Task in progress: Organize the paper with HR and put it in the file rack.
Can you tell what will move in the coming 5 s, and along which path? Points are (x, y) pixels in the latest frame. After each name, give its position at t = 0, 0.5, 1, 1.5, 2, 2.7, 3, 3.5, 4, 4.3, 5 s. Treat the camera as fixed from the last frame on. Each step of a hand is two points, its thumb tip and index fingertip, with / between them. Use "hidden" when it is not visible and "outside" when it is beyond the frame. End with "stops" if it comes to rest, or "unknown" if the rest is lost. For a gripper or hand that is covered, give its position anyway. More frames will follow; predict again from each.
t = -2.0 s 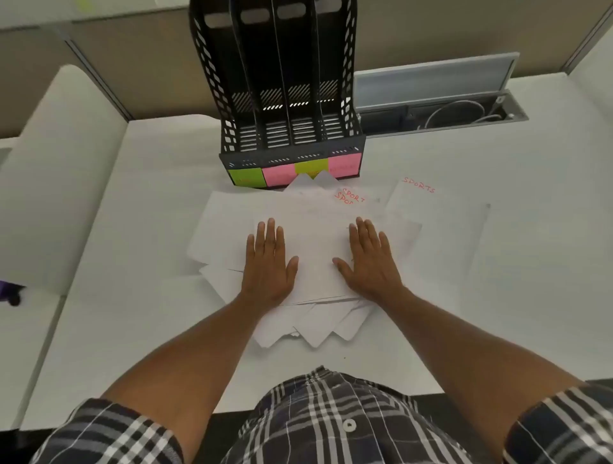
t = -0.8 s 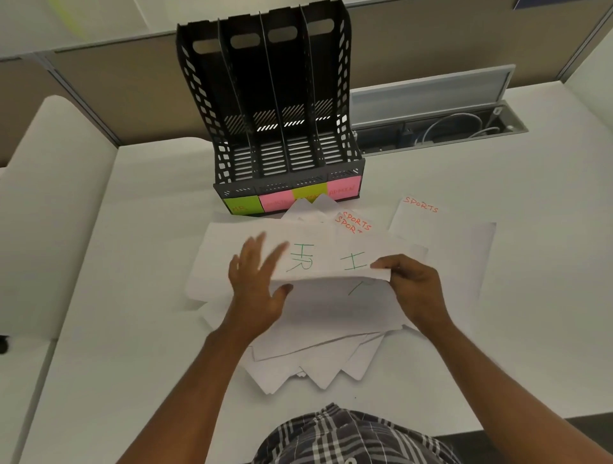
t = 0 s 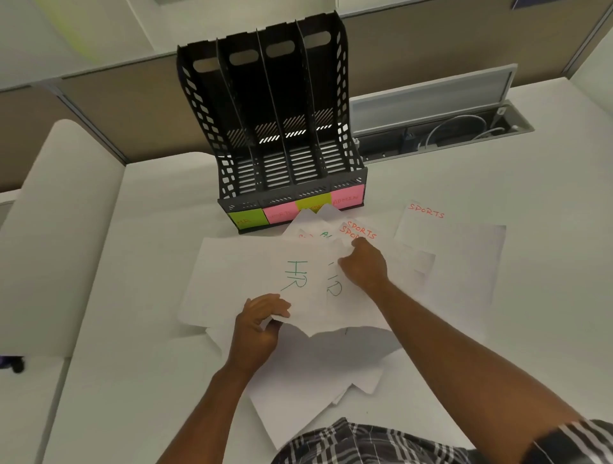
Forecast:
stack of white papers marked HR: (311, 292) (317, 299) (329, 303) (326, 324) (330, 323) (297, 259) (298, 182) (310, 263) (308, 273) (329, 309) (331, 306)
left hand: (275, 318)/(284, 312) (292, 282)/(294, 280) (289, 293)/(293, 288) (294, 319)/(295, 305) (291, 315)/(296, 309) (256, 244)/(254, 255) (250, 227)/(217, 201) (289, 281)/(275, 259) (264, 278)/(267, 274) (270, 293)/(259, 273) (271, 286)/(259, 275)
right hand: (345, 258)/(351, 247) (367, 251)/(358, 245) (391, 247)/(385, 240) (394, 256)/(387, 253) (398, 256)/(391, 254) (392, 224)/(372, 225) (349, 221)/(348, 201) (341, 267)/(341, 249) (346, 281)/(341, 278) (363, 305)/(366, 297) (366, 309)/(370, 301)

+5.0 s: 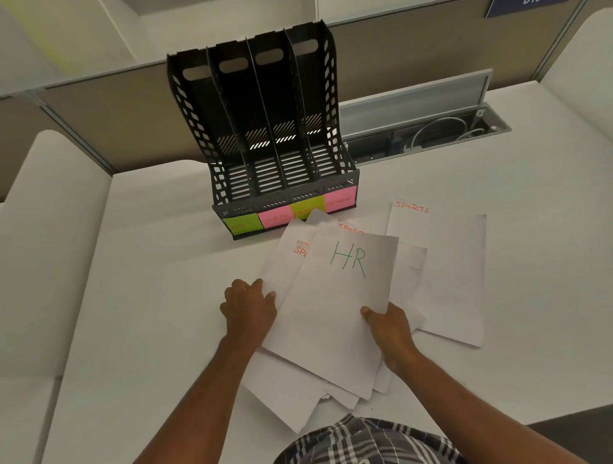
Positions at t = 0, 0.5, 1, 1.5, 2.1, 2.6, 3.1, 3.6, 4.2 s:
stack of white papers marked HR: (330, 306) (359, 291) (450, 238) (384, 267) (331, 282) (440, 250) (431, 226) (396, 265) (427, 248)
stack of white papers marked SPORTS: (283, 287) (292, 293) (237, 294) (256, 287) (271, 293) (395, 275) (408, 267) (436, 248) (436, 248)
left hand: (270, 290)/(258, 279) (273, 278)/(279, 271) (191, 260)/(189, 263) (214, 254)/(218, 259) (271, 258)/(272, 260) (286, 286)/(273, 273) (300, 297)/(293, 294) (230, 284)/(235, 270) (287, 279)/(291, 276)
right hand: (365, 307)/(369, 299) (387, 304)/(395, 295) (462, 262)/(469, 259) (392, 283)/(395, 273) (359, 284)/(358, 276) (459, 254)/(469, 257) (449, 234)/(458, 232) (415, 270)/(424, 270) (434, 265)/(442, 264)

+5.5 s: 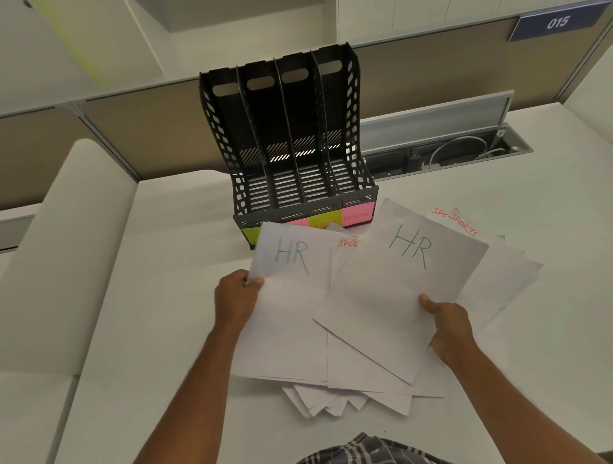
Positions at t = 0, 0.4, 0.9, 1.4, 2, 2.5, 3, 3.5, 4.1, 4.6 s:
stack of white papers marked HR: (402, 287) (378, 284) (340, 330) (341, 329) (342, 322) (349, 324) (331, 255) (323, 266) (345, 310) (389, 291)
left hand: (257, 279)/(251, 289) (200, 251)/(202, 250) (306, 296)/(302, 287) (298, 294)/(303, 293) (284, 291)/(290, 293) (288, 292)/(282, 281) (293, 277)/(283, 257) (265, 273)/(279, 293) (285, 285)/(286, 306) (268, 292)/(253, 270)
right hand: (416, 295)/(424, 290) (406, 278)/(405, 275) (377, 302)/(372, 307) (376, 301)/(367, 301) (395, 290)/(396, 272) (389, 270)/(388, 266) (370, 251)/(375, 237) (370, 259)/(366, 256) (386, 288)/(382, 289) (430, 278)/(428, 276)

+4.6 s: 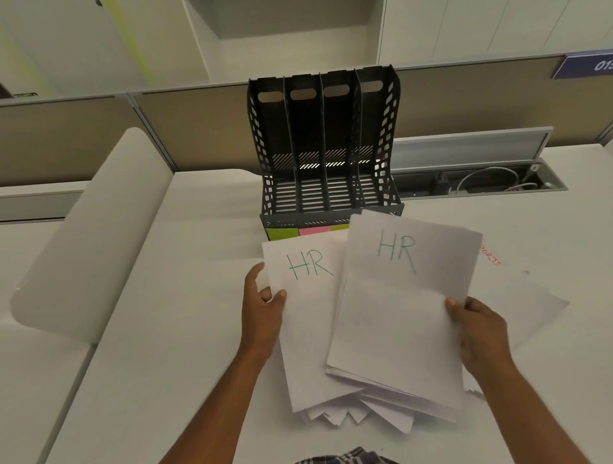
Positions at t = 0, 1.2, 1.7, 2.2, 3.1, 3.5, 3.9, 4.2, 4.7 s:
stack of white papers marked HR: (402, 308) (402, 307) (361, 308) (365, 308) (372, 299) (346, 307) (329, 324) (328, 315) (296, 309)
left hand: (284, 291)/(272, 268) (281, 282)/(279, 280) (300, 275)/(307, 289) (295, 276)/(290, 295) (283, 274)/(288, 277) (294, 279)/(296, 279) (272, 275)/(271, 271) (275, 274)/(295, 277) (260, 306)/(260, 288)
right hand: (446, 301)/(444, 299) (444, 297)/(440, 294) (406, 295)/(403, 292) (420, 297)/(416, 294) (450, 280)/(444, 276) (391, 277)/(387, 282) (358, 304)/(356, 297) (355, 301)/(353, 297) (344, 296)/(365, 267)

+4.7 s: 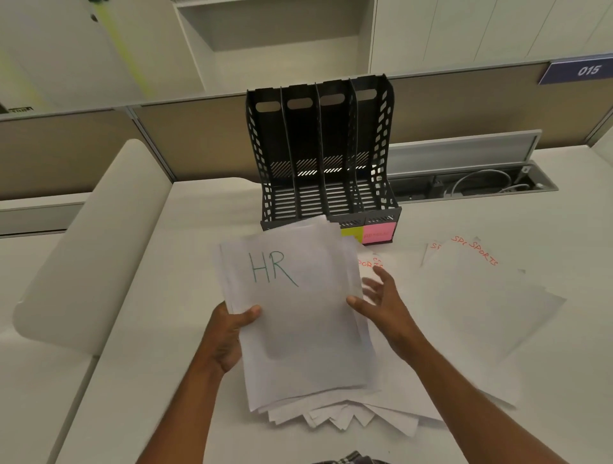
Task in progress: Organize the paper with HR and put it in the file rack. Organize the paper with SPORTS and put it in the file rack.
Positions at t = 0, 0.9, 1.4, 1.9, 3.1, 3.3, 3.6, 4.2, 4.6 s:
stack of white papers marked HR: (299, 314) (339, 282) (336, 284) (294, 161) (280, 164) (285, 166) (284, 171) (271, 176) (271, 176)
stack of white papers marked SPORTS: (474, 304) (474, 304) (474, 304) (474, 304) (474, 304) (474, 304) (474, 304) (474, 304) (493, 299)
left hand: (263, 311)/(263, 294) (314, 300)/(293, 276) (300, 298)/(295, 284) (273, 139)/(267, 121) (273, 139)/(282, 144) (279, 149)/(284, 153) (282, 183)/(291, 182) (355, 318)/(340, 296) (357, 323)/(344, 300)
right hand: (347, 299)/(366, 270) (362, 281)/(371, 259) (363, 280)/(366, 258) (313, 196)/(311, 193) (288, 194)/(286, 194) (290, 200)/(290, 205) (333, 218)/(335, 217) (371, 347)/(383, 314) (419, 332)/(439, 287)

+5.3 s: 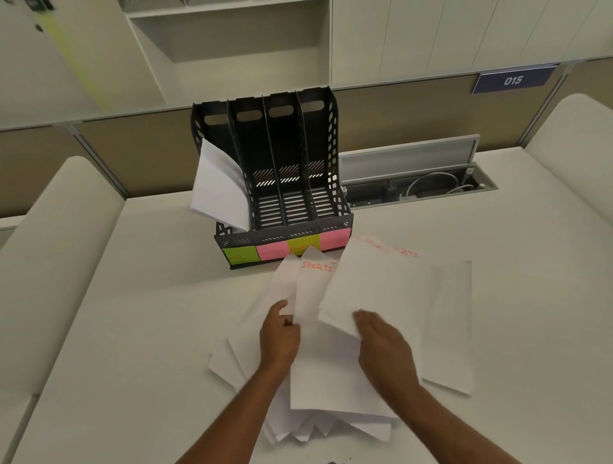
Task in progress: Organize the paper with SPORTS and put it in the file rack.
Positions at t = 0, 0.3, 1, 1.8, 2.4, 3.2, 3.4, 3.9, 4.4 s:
stack of white papers marked SPORTS: (378, 301) (325, 334) (305, 351) (319, 357) (303, 381) (306, 350) (315, 346) (319, 334) (301, 267)
single white sheet marked SPORTS: (443, 323) (443, 323) (443, 323) (443, 323) (404, 307) (406, 297) (384, 307) hidden hidden
left hand: (293, 327)/(282, 301) (271, 332)/(269, 313) (271, 340)/(270, 324) (277, 331)/(276, 314) (270, 334)/(260, 312) (264, 312)/(263, 308) (265, 314)/(270, 305) (266, 302)/(263, 294) (289, 294)/(261, 268)
right hand: (372, 349)/(355, 324) (334, 398)/(309, 375) (338, 364)/(348, 327) (368, 320)/(360, 312) (410, 329)/(464, 319) (432, 321)/(428, 319) (405, 333)/(400, 326) (359, 310)/(354, 304) (326, 295)/(339, 278)

